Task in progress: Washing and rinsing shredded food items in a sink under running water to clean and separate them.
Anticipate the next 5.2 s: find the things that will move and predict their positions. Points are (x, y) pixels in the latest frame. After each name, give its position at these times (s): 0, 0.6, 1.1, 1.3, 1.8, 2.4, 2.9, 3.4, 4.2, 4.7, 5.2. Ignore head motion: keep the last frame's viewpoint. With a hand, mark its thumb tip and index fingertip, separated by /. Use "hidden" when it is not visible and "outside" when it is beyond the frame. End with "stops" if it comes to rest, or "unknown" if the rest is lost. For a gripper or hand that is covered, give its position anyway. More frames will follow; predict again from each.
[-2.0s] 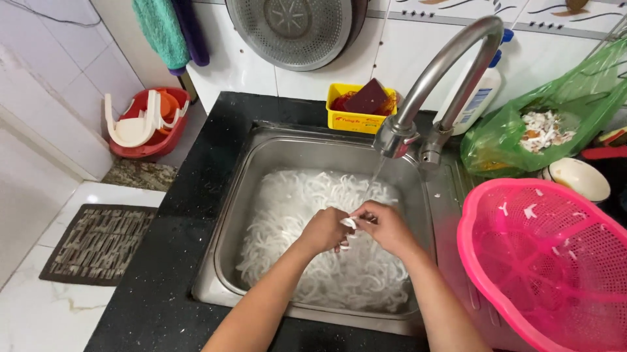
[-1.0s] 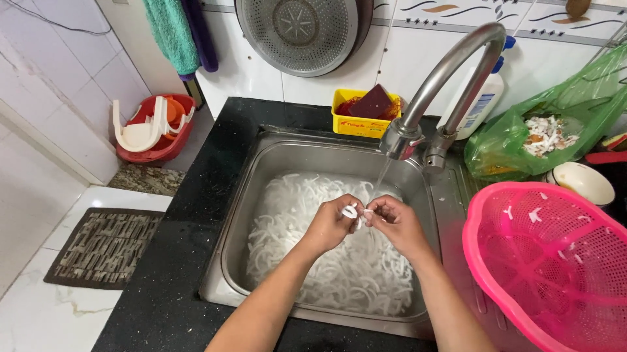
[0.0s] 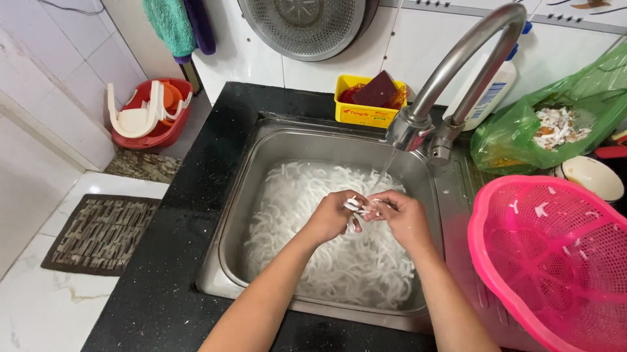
white shredded food strips: (355, 206) (349, 202) (346, 204) (327, 227) (327, 227) (327, 227) (327, 227) (346, 263) (362, 215) (359, 220) (351, 258)
left hand: (356, 204)/(365, 206) (347, 205)/(354, 210) (343, 210)/(349, 208) (345, 223)/(342, 216) (382, 278)/(373, 264) (410, 313)/(412, 307) (376, 278)/(380, 259) (328, 287)/(332, 273) (356, 223)/(362, 218) (348, 211)/(340, 210) (339, 286)/(343, 264)
right hand: (375, 204)/(368, 197) (379, 203)/(371, 214) (373, 208)/(371, 226) (374, 207)/(375, 228) (382, 199)/(380, 222) (390, 194)/(379, 204) (384, 210)/(372, 210) (359, 287)/(358, 270) (376, 220)/(367, 212) (369, 223)/(374, 216) (351, 291)/(351, 258)

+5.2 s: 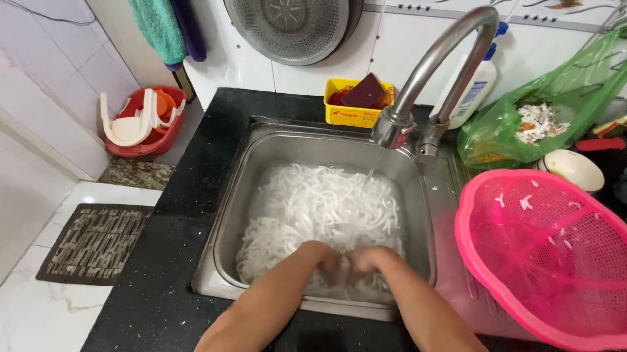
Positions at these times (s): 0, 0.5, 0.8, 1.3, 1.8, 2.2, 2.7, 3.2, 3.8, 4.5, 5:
white shredded food strips: (343, 256) (353, 241) (354, 224) (351, 209) (346, 215) (346, 206) (349, 204) (328, 229) (331, 264) (339, 218) (347, 221)
left hand: (334, 286)/(337, 264) (349, 239)/(339, 240) (341, 226)/(344, 228) (343, 222)/(344, 227) (336, 227)/(333, 226) (328, 224)/(332, 223) (333, 219)/(344, 216) (331, 235)/(325, 203) (326, 287)/(328, 270) (335, 219)/(337, 217) (340, 208)/(340, 206)
right hand: (345, 290)/(345, 257) (351, 238)/(354, 241) (358, 214)/(355, 208) (353, 212)/(352, 193) (348, 222)/(342, 205) (348, 211)/(339, 202) (347, 216)/(341, 201) (355, 244)/(363, 212) (338, 285)/(334, 273) (341, 219)/(337, 214) (351, 212)/(352, 198)

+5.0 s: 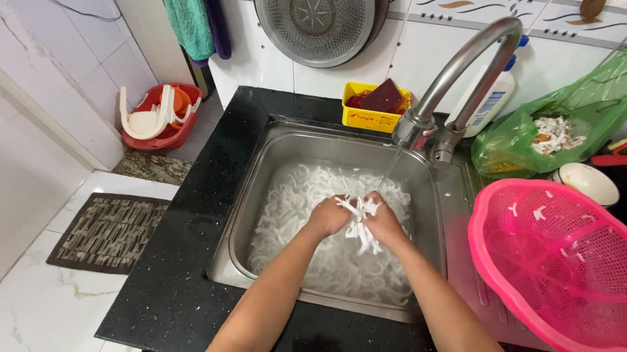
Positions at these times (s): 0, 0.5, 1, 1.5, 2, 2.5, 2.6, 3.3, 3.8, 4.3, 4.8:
white shredded food strips: (361, 219) (340, 231) (348, 246) (348, 204) (342, 229) (343, 252) (345, 257) (354, 209) (339, 228) (352, 248) (369, 207)
left hand: (353, 207)/(352, 205) (331, 241)/(317, 194) (344, 246)/(340, 238) (334, 190)/(328, 190) (313, 219)/(296, 184) (340, 270)/(335, 255) (341, 276)/(335, 264) (336, 203)/(335, 191) (317, 218)/(302, 202) (342, 255)/(335, 248) (325, 242)/(324, 234)
right hand: (362, 212)/(363, 198) (348, 255)/(368, 207) (347, 265)/(351, 253) (358, 213)/(365, 207) (370, 219)/(385, 200) (344, 275)/(350, 255) (342, 276)/(351, 263) (366, 214)/(362, 201) (368, 231)/(374, 221) (353, 236)/(350, 243) (382, 185)/(364, 195)

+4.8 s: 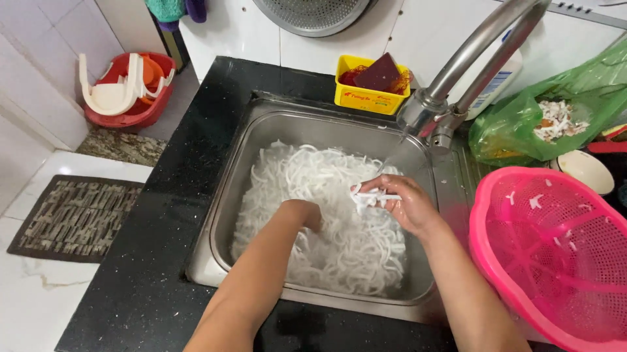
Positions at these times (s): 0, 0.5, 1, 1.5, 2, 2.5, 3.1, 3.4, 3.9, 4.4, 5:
white shredded food strips: (364, 198) (328, 221) (326, 237) (338, 240) (329, 219) (336, 212) (337, 222) (328, 215) (330, 220) (323, 215) (326, 237)
left hand: (316, 234)/(315, 225) (314, 203)/(310, 183) (329, 232)/(319, 217) (318, 243)/(327, 234) (304, 203)/(296, 195) (327, 174)/(307, 161) (361, 249)/(367, 239) (321, 215)/(314, 211) (297, 217)/(286, 174) (298, 222)/(300, 216) (295, 240)/(288, 234)
right hand: (382, 177)/(362, 188) (366, 199)/(359, 196) (321, 274)/(319, 246) (341, 228)/(329, 231) (365, 219)/(375, 197) (379, 208)/(388, 189) (365, 249)/(354, 212) (369, 240)/(349, 233) (354, 227)/(360, 193) (340, 245)/(337, 241) (342, 274)/(339, 241)

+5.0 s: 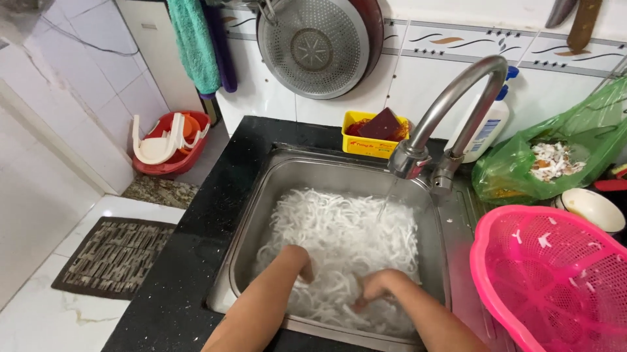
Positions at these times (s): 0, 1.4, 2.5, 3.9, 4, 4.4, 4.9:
white shredded food strips: (337, 274) (364, 219) (369, 234) (351, 227) (351, 225) (354, 221) (356, 226)
left hand: (306, 277)/(301, 271) (355, 220)/(353, 218) (342, 224)/(343, 228) (351, 224)/(354, 230) (350, 223)/(354, 228) (341, 213)/(355, 219) (359, 226)/(360, 223)
right hand: (351, 311)/(351, 279) (356, 221)/(360, 214) (371, 218)/(364, 215) (355, 229)/(355, 234) (357, 226)/(356, 232) (379, 212)/(364, 221) (374, 212)/(368, 209)

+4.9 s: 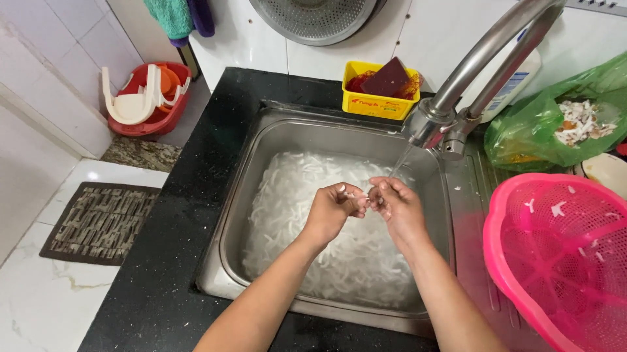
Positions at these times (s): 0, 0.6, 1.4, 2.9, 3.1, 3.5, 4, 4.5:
white shredded food strips: (361, 198) (330, 232) (361, 214) (360, 195) (362, 194) (367, 195) (366, 189) (372, 188)
left hand: (364, 199)/(365, 195) (354, 215)/(345, 207) (352, 220)/(360, 217) (362, 204)/(366, 211) (362, 207)/(360, 211) (365, 204)/(366, 199) (364, 192)/(363, 188) (370, 191)/(368, 190)
right hand: (381, 183)/(373, 180) (383, 184)/(381, 179) (369, 219)/(366, 207) (361, 199)/(360, 191) (364, 198)/(365, 194) (371, 191)/(372, 192) (375, 190)/(372, 184) (375, 187)/(372, 190)

